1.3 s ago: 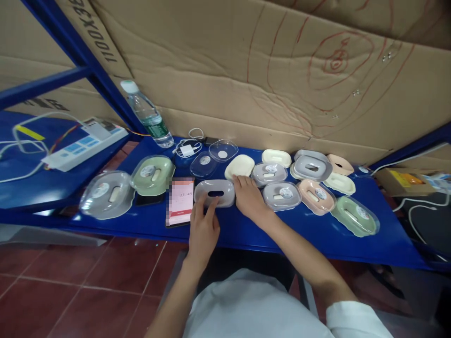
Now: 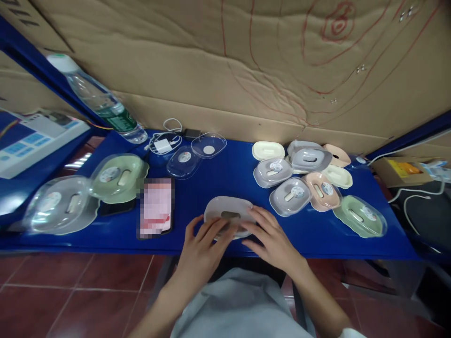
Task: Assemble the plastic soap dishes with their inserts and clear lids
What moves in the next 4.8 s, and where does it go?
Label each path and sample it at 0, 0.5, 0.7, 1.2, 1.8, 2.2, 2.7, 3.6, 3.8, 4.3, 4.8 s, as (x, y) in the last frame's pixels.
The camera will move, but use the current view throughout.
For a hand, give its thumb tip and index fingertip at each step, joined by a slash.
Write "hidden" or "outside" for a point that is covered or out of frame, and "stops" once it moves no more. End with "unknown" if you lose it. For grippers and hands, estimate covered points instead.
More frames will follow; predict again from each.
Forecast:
grey slotted soap dish insert: (230, 215) (230, 217) (231, 216) (235, 211) (238, 211) (235, 209) (235, 212) (232, 152) stops
clear lid with sticker: (209, 145) (209, 145) (209, 145) (212, 144) (237, 222) (235, 206) (235, 210) (232, 149) stops
cream soap dish base: (268, 150) (268, 150) (268, 150) (268, 150) (268, 150) (268, 150) (268, 150) (268, 150) (268, 150) (269, 152) (237, 210)
clear lid with sticker: (183, 161) (183, 161) (183, 161) (183, 161) (183, 161) (183, 161) (183, 161) (189, 158) (195, 158) (193, 163) (193, 163)
left hand: (224, 234)/(237, 225) (223, 238)/(231, 227) (222, 240)/(231, 232) (213, 158)/(220, 152) (227, 205)/(231, 196) (221, 205)/(226, 194) (227, 231)/(230, 205) (204, 170)/(194, 151) (204, 169)/(201, 152) (257, 156)/(261, 158) (225, 231)/(232, 229)
right hand: (246, 240)/(240, 224) (246, 237)/(238, 225) (248, 237)/(237, 229) (256, 227)/(247, 211) (261, 225)/(257, 209) (247, 227)/(248, 194) (249, 231)/(242, 210) (251, 227)/(247, 204) (250, 227)/(244, 209) (250, 226)/(245, 214) (266, 221)/(252, 205)

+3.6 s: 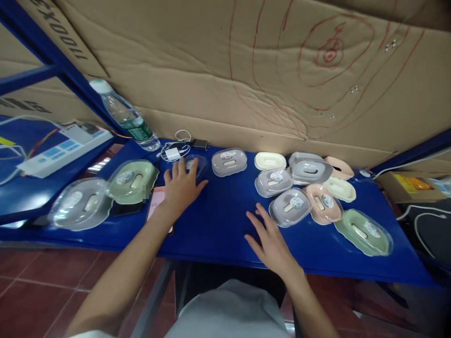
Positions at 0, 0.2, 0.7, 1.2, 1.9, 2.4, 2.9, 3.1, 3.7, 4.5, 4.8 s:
cream soap dish base: (271, 161) (271, 161) (270, 162) (236, 217) (235, 217) (238, 220) (227, 232) (227, 233) hidden hidden hidden
grey slotted soap dish insert: (311, 171) (311, 171) (311, 171) (311, 171) (311, 171) (307, 171) (242, 219) (234, 217) stops
clear lid with sticker: (195, 166) (200, 167) (198, 170) (198, 170) (210, 185) (211, 187) (211, 187) (211, 187) (211, 187) (236, 215) (234, 213)
left hand: (208, 178)/(200, 160) (208, 176)/(206, 161) (259, 166)/(262, 169) (223, 238)/(230, 236) (203, 199)/(206, 184) (225, 238)/(231, 227) (221, 241)/(218, 212) (221, 240)/(219, 210) (207, 207)/(214, 189) (225, 236)/(233, 213) (223, 235)/(232, 213)
right hand: (249, 236)/(246, 213) (248, 235)/(243, 217) (248, 235)/(244, 222) (264, 230)/(251, 213) (258, 236)/(249, 217) (316, 168)/(317, 156) (253, 232)/(239, 231) (241, 240)/(232, 228) (254, 238)/(233, 227) (252, 235)/(240, 220) (253, 234)/(240, 220)

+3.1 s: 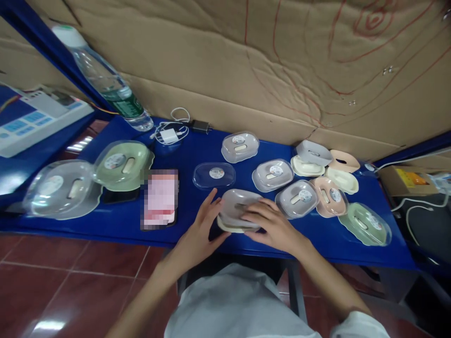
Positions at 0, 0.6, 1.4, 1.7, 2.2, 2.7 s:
grey slotted soap dish insert: (241, 207) (238, 208) (241, 209) (240, 207) (236, 203) (205, 161)
clear lid with sticker: (214, 175) (215, 175) (243, 206) (241, 204) (237, 201) (205, 158)
left hand: (226, 230)/(226, 201) (210, 197)/(219, 177) (231, 227)/(242, 204) (229, 225)/(240, 204) (225, 216)/(232, 200) (244, 210)/(249, 187)
right hand: (248, 230)/(239, 219) (260, 228)/(239, 217) (260, 226)/(249, 211) (260, 225)/(249, 211) (258, 232)/(246, 217) (280, 238)/(282, 217)

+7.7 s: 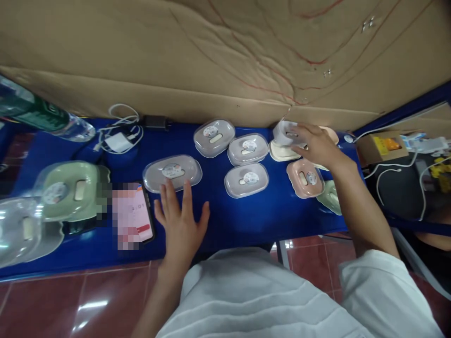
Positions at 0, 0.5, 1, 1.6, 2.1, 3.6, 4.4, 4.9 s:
grey slotted soap dish insert: (288, 133) (289, 132) (259, 135) (259, 135) (257, 154) (232, 208) (228, 209) (222, 211)
cream soap dish base: (283, 151) (283, 151) (282, 150) (242, 198) (228, 208) hidden hidden hidden
clear lid with sticker: hidden hidden hidden (285, 140) (285, 140) (285, 140) (275, 167) (221, 207)
grey soap dish with clear lid: (247, 179) (247, 177) (220, 166) stops
left hand: (206, 204)/(189, 181) (242, 211)/(245, 194) (230, 215)/(229, 195) (246, 225)/(249, 208) (214, 230)/(221, 220) (225, 231)/(231, 213) (219, 224)/(204, 193) (216, 223)/(196, 192)
right hand: (293, 146)/(291, 131) (291, 148)/(287, 137) (278, 148)/(274, 141) (262, 200)/(251, 199) (259, 179)/(256, 161) (272, 177)/(266, 162) (269, 184)/(270, 152) (226, 223)/(216, 200)

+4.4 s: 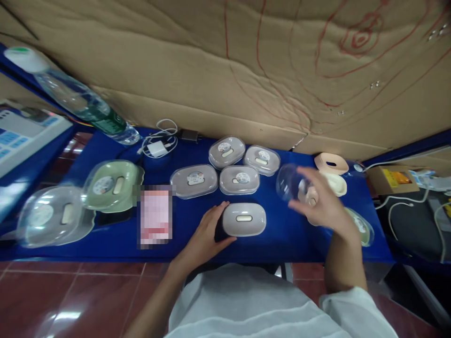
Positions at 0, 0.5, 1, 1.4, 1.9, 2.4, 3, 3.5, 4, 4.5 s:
grey slotted soap dish insert: (244, 219) (238, 220) (235, 228) (223, 213) (215, 212) stops
clear lid with sticker: (292, 185) (238, 216) (237, 226) (225, 211) (216, 209) stops
cream soap dish base: (335, 183) (335, 183) (335, 183) (335, 183) (332, 182) (310, 216) (265, 238) (256, 232) hidden hidden
peach slotted soap dish insert: (331, 163) (331, 163) (331, 163) (331, 163) (331, 163) (331, 163) (331, 164) (284, 229) (261, 232) (263, 227)
peach soap dish with clear lid: (309, 194) (309, 194) (317, 203) (286, 195) (276, 194) stops
left hand: (231, 234)/(224, 201) (229, 233)/(218, 199) (224, 240)/(228, 221) (215, 230)/(217, 210) (229, 245)/(242, 239) (256, 251)/(269, 245) (247, 256)/(251, 252) (240, 246)/(249, 233) (236, 247)/(248, 232) (245, 245)/(257, 236)
right hand: (284, 201)/(287, 171) (239, 233)/(234, 209) (320, 209)/(317, 193) (306, 211)/(308, 192) (315, 191)/(319, 179) (298, 228)/(291, 219) (319, 170)/(321, 159) (279, 248)/(282, 238) (246, 253)/(241, 237) (260, 248)/(251, 235)

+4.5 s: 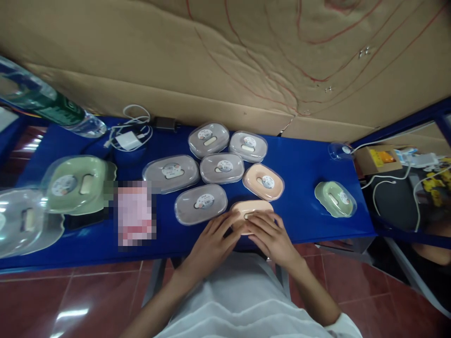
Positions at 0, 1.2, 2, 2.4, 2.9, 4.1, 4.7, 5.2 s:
grey slotted soap dish insert: (201, 205) (201, 205) (201, 205) (201, 205) (201, 205) (226, 215) (222, 202) (221, 199)
peach slotted soap dish insert: (252, 216) (247, 211) (251, 223) (248, 222) (248, 219) (268, 199) (265, 194) (269, 183)
clear lid with sticker: (341, 151) (289, 165) (250, 221) (245, 219) (245, 216) (288, 194) stops
left hand: (234, 235)/(246, 226) (231, 232)/(238, 222) (233, 235)/(233, 222) (233, 235)/(235, 219) (227, 236)/(232, 228) (226, 232)/(231, 224) (223, 220)/(229, 212) (216, 222)/(225, 218)
right hand: (250, 236)/(240, 225) (286, 176)/(288, 159) (251, 239)/(246, 225) (251, 239)/(243, 226) (250, 234)/(245, 221) (273, 207)/(266, 201) (266, 208)/(260, 197) (284, 195)/(273, 187)

